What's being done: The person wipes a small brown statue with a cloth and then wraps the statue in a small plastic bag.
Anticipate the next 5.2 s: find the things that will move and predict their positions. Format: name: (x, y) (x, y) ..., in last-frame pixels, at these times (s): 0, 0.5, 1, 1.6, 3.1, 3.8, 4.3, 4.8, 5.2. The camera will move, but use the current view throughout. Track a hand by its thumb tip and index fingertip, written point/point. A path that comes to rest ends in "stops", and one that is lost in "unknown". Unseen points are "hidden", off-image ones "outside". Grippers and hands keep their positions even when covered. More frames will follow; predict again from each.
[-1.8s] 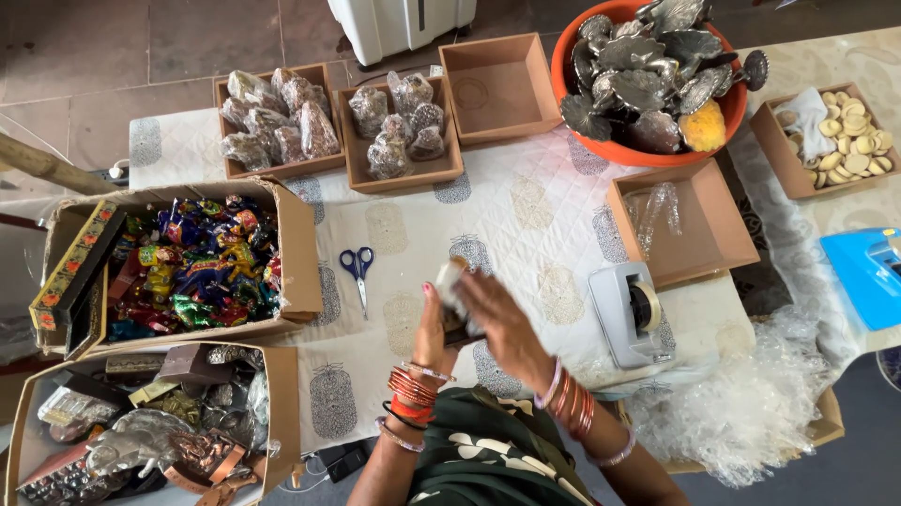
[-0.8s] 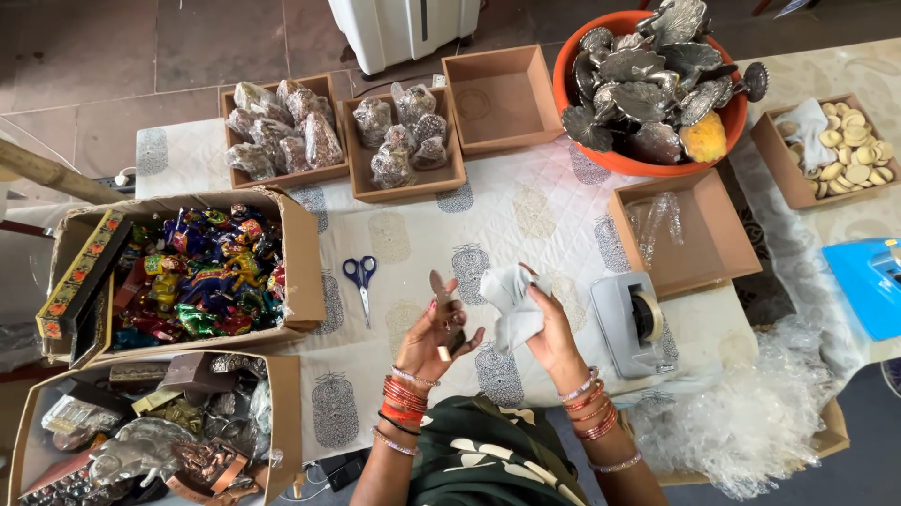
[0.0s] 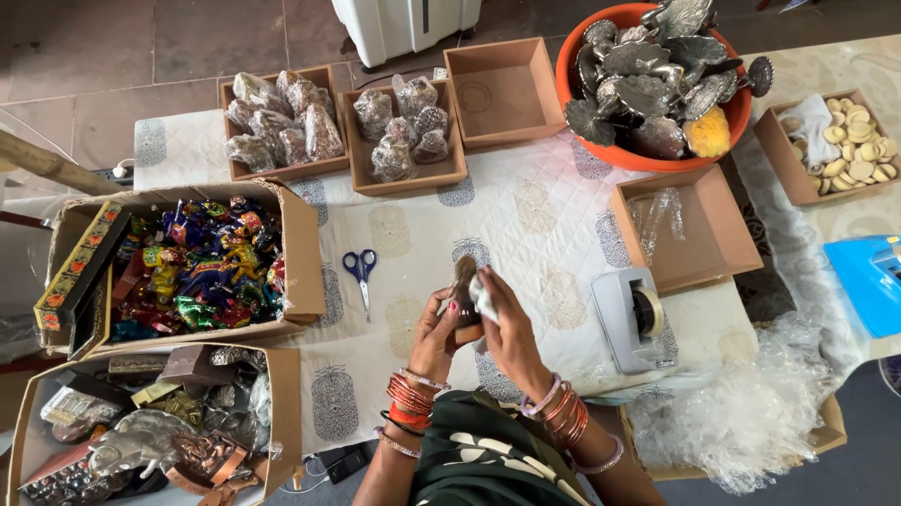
small brown statue: (463, 299) (437, 290) (445, 295) (445, 296) (449, 292) (438, 300) (451, 289) stops
white wiping cloth: (481, 298) (446, 317) (453, 318) (467, 306) (453, 318) (461, 308) (455, 311) (454, 304) (455, 312)
left hand: (456, 307)/(457, 296) (402, 301)/(446, 277) (411, 297)/(453, 284) (404, 295)/(453, 273) (415, 296)/(462, 282) (403, 292)/(457, 276) (415, 294)/(461, 288) stops
right hand: (479, 313)/(479, 274) (462, 338)/(443, 313) (463, 331)/(447, 325) (486, 322)/(466, 309) (472, 334)/(449, 324) (476, 328)/(453, 316) (475, 328)/(449, 314) stops

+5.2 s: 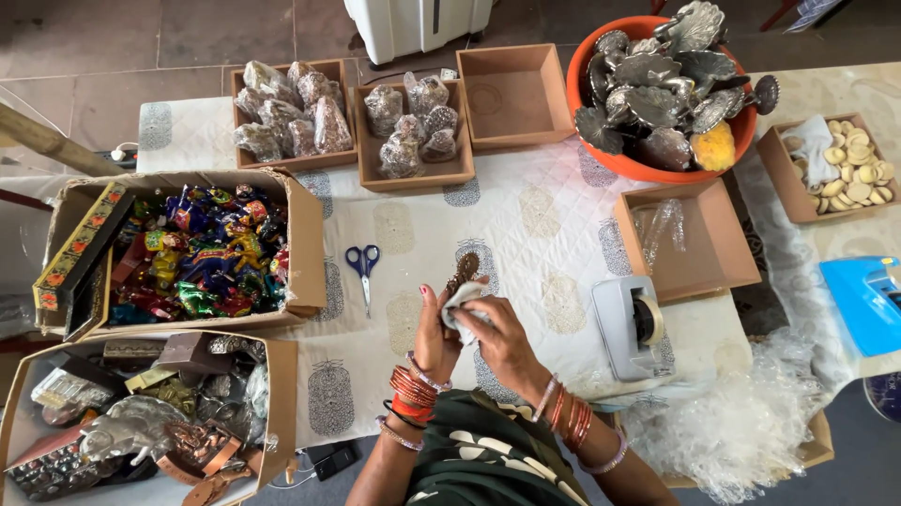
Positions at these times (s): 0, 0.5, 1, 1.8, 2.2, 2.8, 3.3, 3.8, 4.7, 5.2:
small brown statue: (459, 284) (459, 285) (457, 299) (445, 310) (423, 307) (438, 283) (481, 270) (494, 270) (506, 267) (516, 276)
white wiping cloth: (463, 308) (463, 299) (471, 291) (444, 336) (426, 327) (436, 312) (481, 295) (499, 289) (498, 293) (496, 301)
left hand: (425, 286)/(474, 285) (426, 288)/(474, 286) (426, 292)/(472, 285) (411, 313)/(457, 310) (390, 311)/(438, 315) (400, 288)/(448, 286) (444, 279)/(490, 276) (457, 274)/(503, 279) (457, 270)/(516, 262) (462, 274)/(520, 267)
right hand: (476, 324)/(452, 307) (477, 322)/(453, 307) (471, 309)/(463, 290) (458, 354)/(438, 335) (439, 344)/(422, 324) (444, 339)/(426, 316) (497, 319)/(473, 305) (509, 310)/(487, 299) (527, 328)/(503, 301) (523, 331)/(496, 310)

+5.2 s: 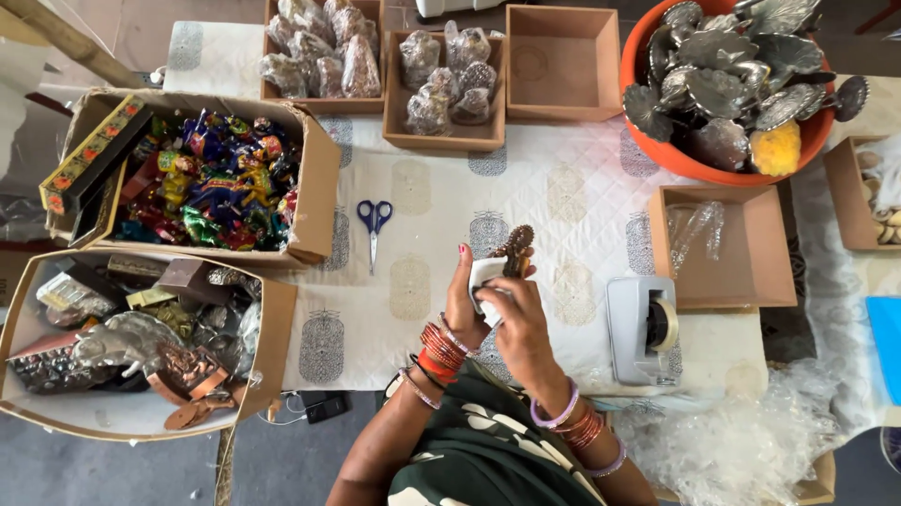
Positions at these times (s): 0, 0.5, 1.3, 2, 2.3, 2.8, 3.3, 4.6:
small brown statue: (512, 259) (513, 260) (485, 263) (496, 261) (490, 263) (492, 263) (486, 263) (491, 295)
white wiping cloth: (487, 281) (489, 278) (505, 292) (484, 299) (489, 300) (479, 305) (487, 297) (521, 264)
left hand: (456, 248)/(519, 251) (458, 248)/(521, 253) (437, 249)/(496, 241) (440, 256)/(504, 246) (438, 254)/(501, 245) (440, 254)/(500, 244) (435, 253)/(498, 246) (443, 263)/(510, 269)
right hand: (510, 316)/(485, 290) (505, 316)/(481, 289) (524, 306)/(513, 285) (500, 307)/(482, 295) (499, 304)/(483, 294) (494, 314)/(475, 301) (491, 314)/(481, 299) (533, 269)/(518, 253)

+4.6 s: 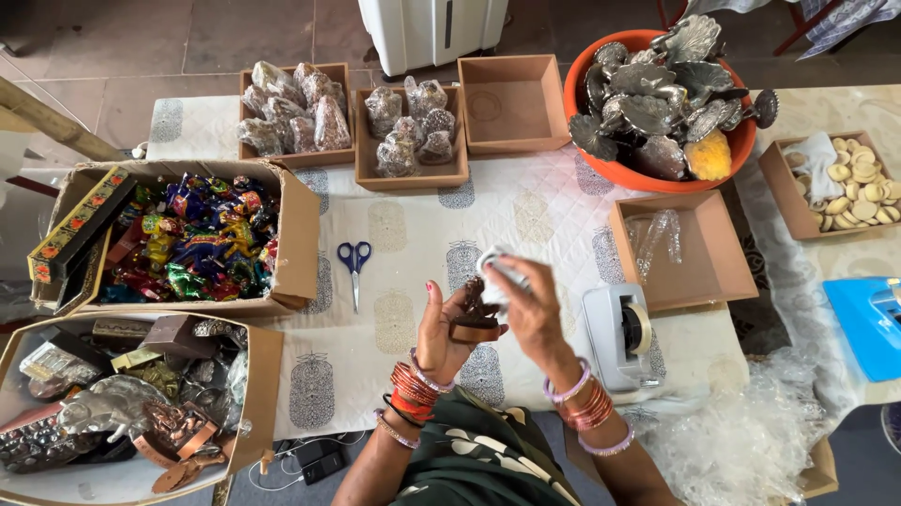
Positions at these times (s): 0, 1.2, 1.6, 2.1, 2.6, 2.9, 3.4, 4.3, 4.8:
small brown statue: (473, 309) (446, 280) (447, 278) (440, 282) (442, 282) (465, 301) (470, 306) (461, 298) (458, 297)
white wiping cloth: (497, 275) (452, 302) (447, 308) (457, 298) (463, 299) (483, 270) (484, 266) (478, 282) (475, 291)
left hand: (424, 284)/(489, 283) (395, 278)/(459, 274) (394, 280)/(458, 271) (391, 279)/(453, 269) (394, 275)/(453, 268) (413, 280)/(476, 280) (420, 283)/(478, 282) (413, 280)/(471, 273) (435, 288)/(469, 287)
right hand: (509, 280)/(493, 264) (466, 326)/(440, 307) (468, 321)/(441, 308) (480, 314)/(453, 294) (486, 312)/(461, 290) (497, 285)/(477, 258) (492, 273)/(476, 255) (492, 293)/(469, 275) (478, 301)/(478, 274)

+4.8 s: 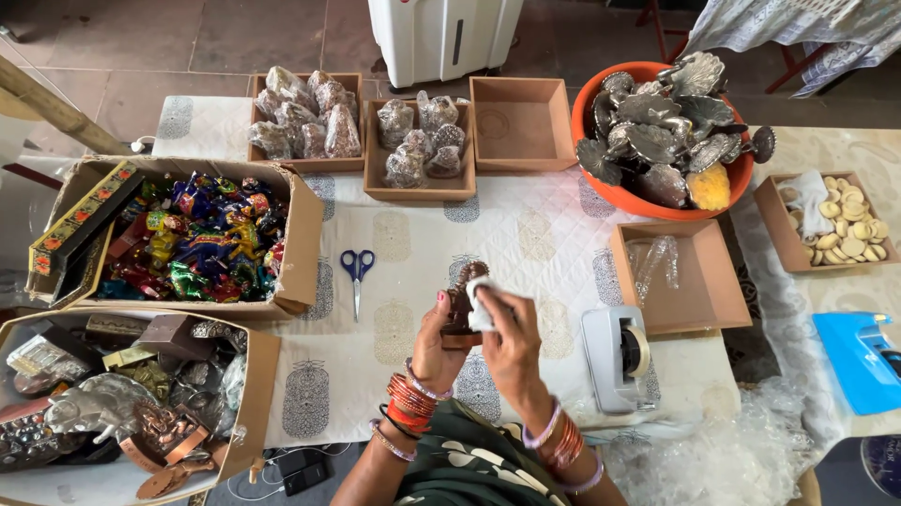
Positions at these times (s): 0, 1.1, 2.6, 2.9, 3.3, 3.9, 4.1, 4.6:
small brown statue: (462, 308) (478, 319) (478, 305) (479, 308) (475, 313) (484, 312) stops
white wiping cloth: (480, 302) (506, 298) (511, 274) (515, 271) (507, 286) (520, 273) stops
left hand: (439, 297)/(473, 298) (452, 305)/(492, 308) (456, 301)/(487, 293) (455, 301)/(489, 293) (453, 301)/(488, 294) (457, 302)/(494, 302) stops
right hand: (482, 313)/(485, 285) (504, 298)/(509, 277) (512, 284)/(495, 271) (520, 283)/(496, 268) (523, 295)/(492, 277) (520, 287)/(498, 277) stops

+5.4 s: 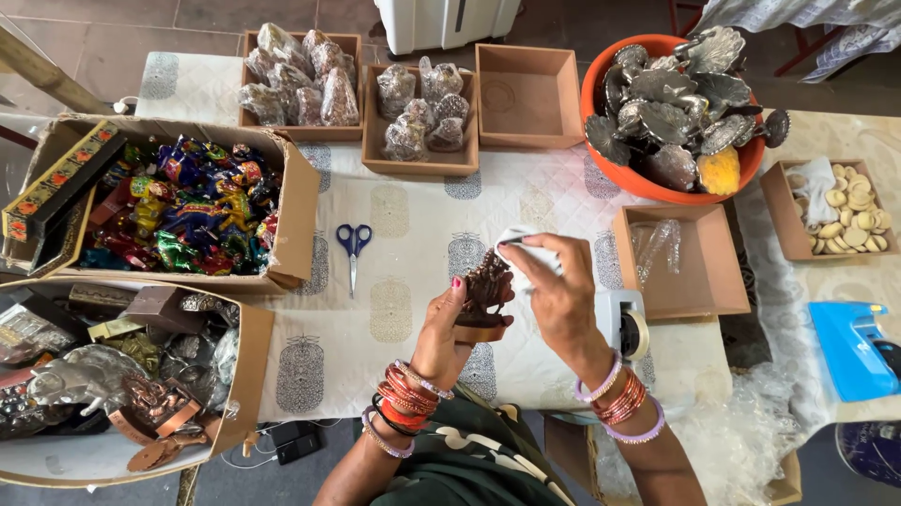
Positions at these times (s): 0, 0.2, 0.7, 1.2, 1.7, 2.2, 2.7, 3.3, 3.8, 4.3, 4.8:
white wiping cloth: (522, 254) (520, 259) (504, 282) (510, 280) (514, 276) (503, 285) (504, 288) (510, 273) (519, 272) (509, 281) (501, 289)
right hand: (524, 268)/(502, 251) (519, 273)/(499, 262) (509, 298)/(484, 280) (523, 299)/(490, 271) (519, 293)/(494, 266) (517, 297)/(489, 272) (507, 293)/(494, 273) (506, 281)/(496, 258) (508, 287)/(502, 269) (503, 295)/(486, 278) (494, 301)/(478, 286)

